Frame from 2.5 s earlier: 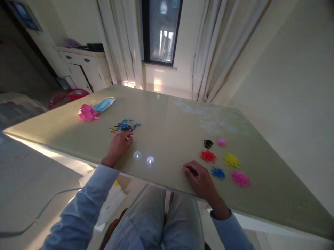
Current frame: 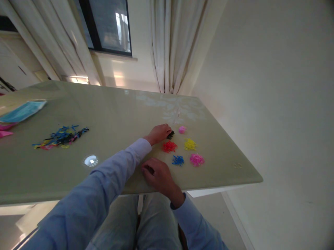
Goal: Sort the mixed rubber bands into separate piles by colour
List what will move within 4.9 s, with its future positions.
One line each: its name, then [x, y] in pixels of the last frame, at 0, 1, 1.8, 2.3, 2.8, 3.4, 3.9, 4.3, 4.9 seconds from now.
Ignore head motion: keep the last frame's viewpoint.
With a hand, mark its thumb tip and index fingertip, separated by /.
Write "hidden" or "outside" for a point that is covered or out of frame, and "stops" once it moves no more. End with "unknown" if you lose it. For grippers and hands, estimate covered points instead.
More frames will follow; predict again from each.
yellow rubber band: hidden hidden hidden [67, 145] [154, 144] [178, 152] [193, 140] hidden hidden
left hand: [170, 131]/[170, 134] [124, 156]/[130, 153] [123, 154]/[128, 153] [123, 153]/[127, 152] [123, 155]/[126, 154] stops
right hand: [143, 169]/[141, 170] [111, 154]/[109, 156] [70, 144]/[70, 148] [68, 146]/[73, 145] [154, 147]/[155, 147] [180, 153]/[180, 154] [195, 141]/[192, 141] [196, 141]/[193, 140] [162, 161]/[160, 155]

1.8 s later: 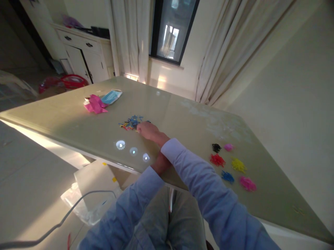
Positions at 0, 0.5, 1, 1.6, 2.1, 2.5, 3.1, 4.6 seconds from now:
yellow rubber band: hidden [156, 133] [230, 156] [245, 170] [242, 162] hidden hidden hidden
left hand: [176, 152]/[180, 152] [176, 151]/[178, 152] [180, 154]/[179, 153] [181, 154]/[178, 153] [180, 154]/[177, 153] [180, 154]/[177, 153] [182, 154]/[178, 153] [127, 128]/[128, 129]
right hand: [140, 131]/[138, 134] [158, 135]/[157, 134] [232, 159]/[229, 159] [250, 173]/[244, 173] [245, 163]/[241, 163] [246, 164]/[241, 161] [219, 172]/[215, 166] [205, 169]/[200, 165]

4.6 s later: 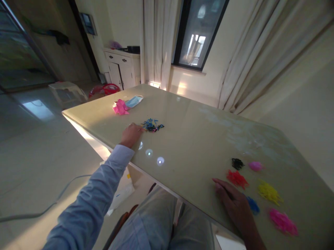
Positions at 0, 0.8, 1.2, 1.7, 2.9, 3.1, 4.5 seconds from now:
black rubber band: hidden hidden [156, 130] [198, 158] [239, 160] hidden hidden
left hand: [142, 129]/[143, 130] [149, 128]/[150, 129] [155, 132]/[154, 134] [197, 158]/[195, 158] [236, 160]/[236, 163] [230, 156]/[231, 158] [176, 151]/[177, 154]
right hand: [218, 185]/[212, 180] [217, 185]/[213, 180] [217, 184]/[213, 180] [218, 184]/[211, 180] [215, 186]/[207, 180] [216, 185]/[209, 180] [157, 133]/[155, 131]

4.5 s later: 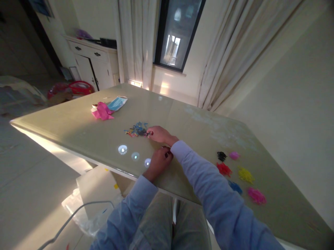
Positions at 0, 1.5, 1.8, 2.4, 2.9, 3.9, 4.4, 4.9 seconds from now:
black rubber band: [147, 133] [172, 136] [201, 147] [243, 164] [224, 153] hidden hidden hidden
left hand: [170, 153]/[172, 156] [171, 153]/[173, 154] [172, 153]/[172, 153] [171, 153]/[169, 152] [171, 152]/[168, 152] [170, 152]/[169, 152] [157, 143]/[157, 141] [140, 135]/[141, 135]
right hand: [149, 137]/[146, 135] [176, 135]/[175, 138] [206, 146]/[204, 149] [249, 164]/[246, 168] [226, 154]/[226, 156] [207, 176]/[203, 175] [207, 178]/[203, 178] [207, 178]/[203, 179]

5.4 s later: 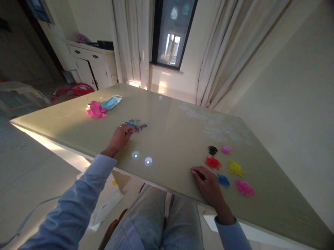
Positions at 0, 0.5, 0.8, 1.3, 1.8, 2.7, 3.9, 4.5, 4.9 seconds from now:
black rubber band: [136, 130] [172, 144] [197, 147] [211, 147] hidden hidden hidden hidden hidden
black rubber band: hidden hidden hidden hidden hidden hidden hidden [154, 130] [185, 144]
left hand: [134, 130]/[135, 132] [171, 148]/[168, 151] [197, 150]/[192, 153] [210, 146]/[209, 149] [207, 146]/[208, 147] [163, 155]/[165, 156] [160, 152]/[164, 154] [161, 151]/[164, 152] [161, 150]/[162, 151]
right hand: [193, 170]/[191, 171] [193, 171]/[190, 171] [193, 171]/[189, 170] [192, 172]/[188, 172] [192, 172]/[188, 172] [185, 158]/[182, 160] [142, 128]/[142, 131] [156, 127]/[156, 131] [188, 142]/[187, 146]

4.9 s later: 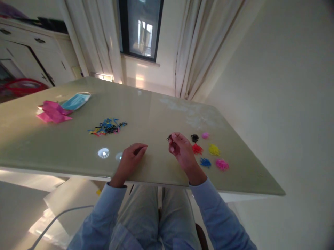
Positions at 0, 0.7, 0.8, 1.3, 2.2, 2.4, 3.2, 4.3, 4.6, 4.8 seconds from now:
black rubber band: [169, 138] [206, 144] [206, 141] [195, 136] hidden hidden hidden hidden hidden hidden
right hand: [172, 135]/[172, 138] [209, 141]/[207, 146] [208, 138]/[208, 143] [196, 136]/[196, 138] [198, 141]/[194, 139] [196, 143]/[193, 140] [195, 139]/[192, 139] [194, 139]/[193, 138] [191, 148]/[189, 148] [176, 163]/[174, 163]

